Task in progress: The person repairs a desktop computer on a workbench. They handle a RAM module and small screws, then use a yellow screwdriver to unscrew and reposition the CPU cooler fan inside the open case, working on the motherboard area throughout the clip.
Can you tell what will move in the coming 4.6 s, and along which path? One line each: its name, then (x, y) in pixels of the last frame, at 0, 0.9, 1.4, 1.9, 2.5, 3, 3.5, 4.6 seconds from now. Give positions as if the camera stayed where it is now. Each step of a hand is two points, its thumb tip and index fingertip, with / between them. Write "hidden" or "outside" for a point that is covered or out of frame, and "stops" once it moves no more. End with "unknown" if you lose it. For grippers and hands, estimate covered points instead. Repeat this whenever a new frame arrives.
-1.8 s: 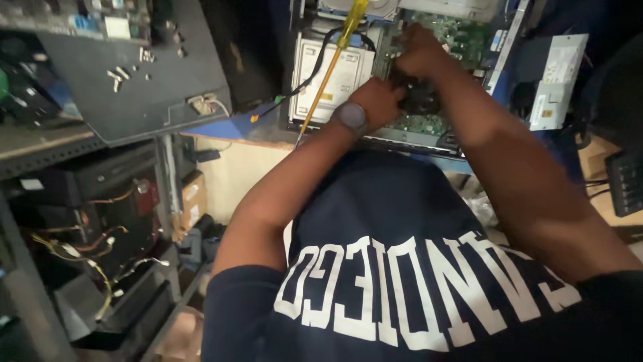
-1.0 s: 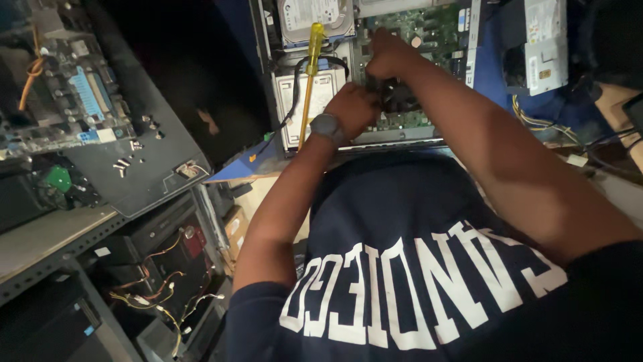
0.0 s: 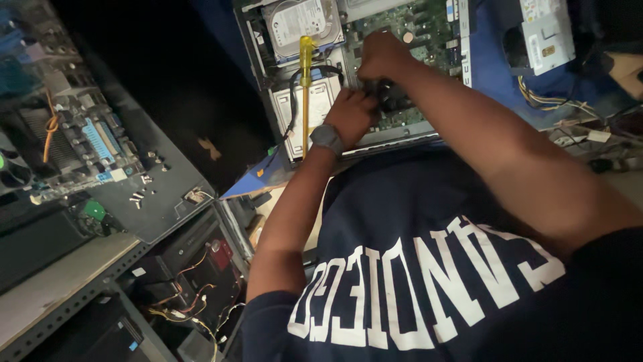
RAM module: hidden hidden hidden hidden (370, 99) (368, 97) (370, 94) (376, 87)
left hand: (367, 122)/(374, 121) (371, 126)/(369, 127) (373, 129)/(378, 131) (376, 132)/(373, 135) (373, 131)/(370, 133) (374, 134)/(371, 135) (375, 132)/(372, 135) (380, 123)/(381, 121)
right hand: (365, 73)/(373, 63) (365, 74)/(373, 63) (368, 76)/(374, 68) (371, 78)/(374, 63) (375, 87)/(376, 76) (376, 86)/(376, 79) (376, 78)/(378, 72) (382, 76)/(391, 63)

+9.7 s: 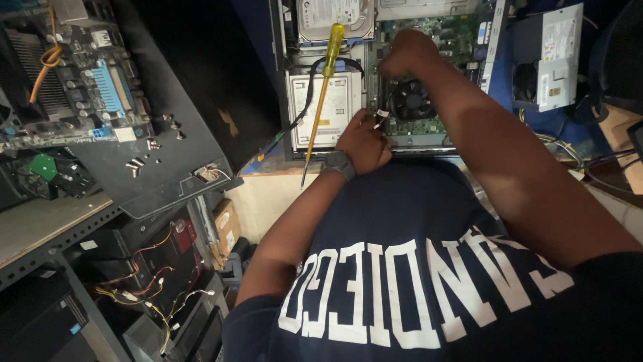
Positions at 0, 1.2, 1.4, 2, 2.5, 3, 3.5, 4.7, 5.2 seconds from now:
RAM module: (382, 97) (382, 95) (385, 94) (389, 93) (390, 90) (390, 88) (395, 85) (401, 79) (397, 78)
left hand: (388, 150)/(379, 146) (391, 149)/(383, 141) (391, 147)/(385, 140) (394, 146)/(385, 139) (394, 143)/(385, 136) (395, 142)/(391, 130) (400, 140)/(399, 121) (409, 135)/(401, 122) (395, 126)/(393, 125)
right hand: (385, 72)/(403, 63) (387, 70)/(405, 63) (388, 74)/(404, 68) (389, 74)/(402, 70) (394, 70)/(405, 65) (390, 69)/(411, 61) (400, 68)/(414, 60) (412, 61)/(421, 50) (401, 58)/(422, 49)

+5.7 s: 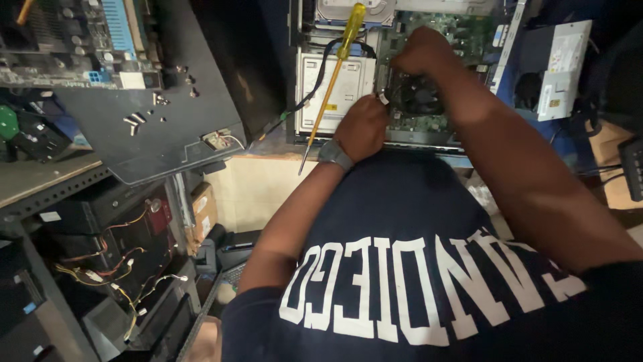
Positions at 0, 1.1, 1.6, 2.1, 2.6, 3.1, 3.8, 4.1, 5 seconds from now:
left hand: (382, 127)/(384, 123) (382, 135)/(386, 121) (380, 134)/(384, 122) (379, 135)/(380, 123) (379, 130)/(377, 128) (374, 108)/(374, 100) (370, 97)/(373, 88) (358, 112)/(362, 106) (323, 138)/(325, 125)
right hand: (394, 66)/(410, 59) (389, 64)/(409, 61) (389, 64)/(406, 63) (390, 70)/(401, 64) (386, 75)/(398, 62) (389, 67)/(400, 62) (429, 105)/(433, 103) (454, 122)/(453, 116) (434, 121)/(433, 121)

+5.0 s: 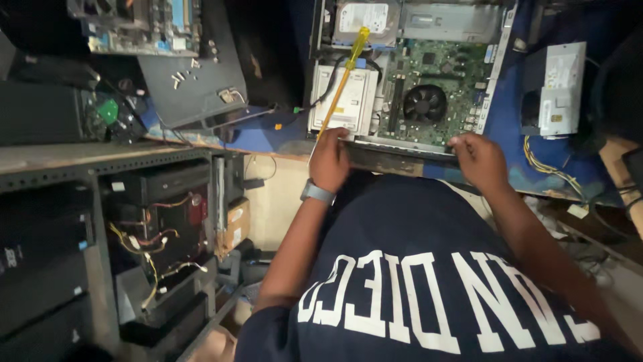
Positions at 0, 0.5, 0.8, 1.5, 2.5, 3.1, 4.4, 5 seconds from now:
yellow screwdriver: (339, 93) (340, 86) (335, 87) (362, 111) (367, 79) (399, 102) (499, 120) (478, 126)
open desktop computer case: (406, 76) (406, 76) (406, 76) (394, 64) (395, 29) (397, 32) (400, 72) (400, 72)
left hand: (342, 145)/(345, 134) (327, 119)/(328, 108) (325, 121)/(325, 111) (341, 146)/(338, 127) (345, 113)/(345, 92) (373, 119)/(369, 108) (448, 133)/(456, 122) (442, 132)/(449, 123)
right hand: (452, 140)/(453, 143) (438, 156)/(439, 153) (428, 174)/(435, 160) (432, 160)/(441, 150) (430, 123)/(442, 101) (434, 126)/(437, 114) (474, 129)/(488, 106) (455, 135)/(464, 116)

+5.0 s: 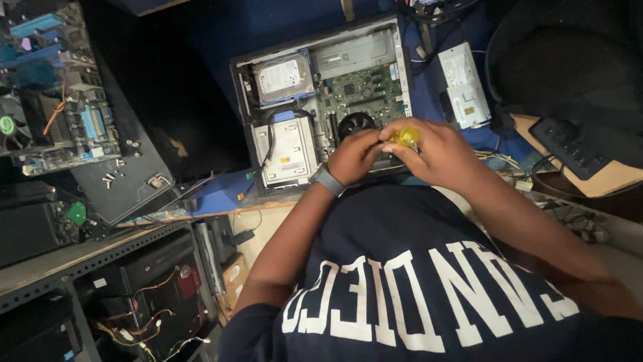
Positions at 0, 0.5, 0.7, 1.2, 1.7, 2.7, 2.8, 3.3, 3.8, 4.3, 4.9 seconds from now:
yellow screwdriver: (399, 140) (403, 140) (415, 142) (410, 142) (404, 143) hidden hidden (401, 155) hidden hidden (394, 145)
left hand: (384, 147)/(388, 137) (383, 151)/(384, 139) (387, 149)/(389, 141) (400, 154)/(404, 134) (391, 148)/(394, 135) (391, 154)/(392, 140) (389, 157)/(392, 145) (388, 159)/(390, 143) (388, 154)/(397, 149) (398, 157)/(401, 147) (392, 149)/(389, 139)
right hand: (386, 151)/(388, 133) (396, 153)/(392, 130) (421, 141)/(408, 138) (407, 153)/(422, 161) (375, 160)/(394, 140) (381, 152)/(393, 161) (395, 159)/(422, 160) (375, 165)/(393, 154) (381, 140)/(398, 163) (396, 145)/(419, 161) (375, 153)/(393, 130)

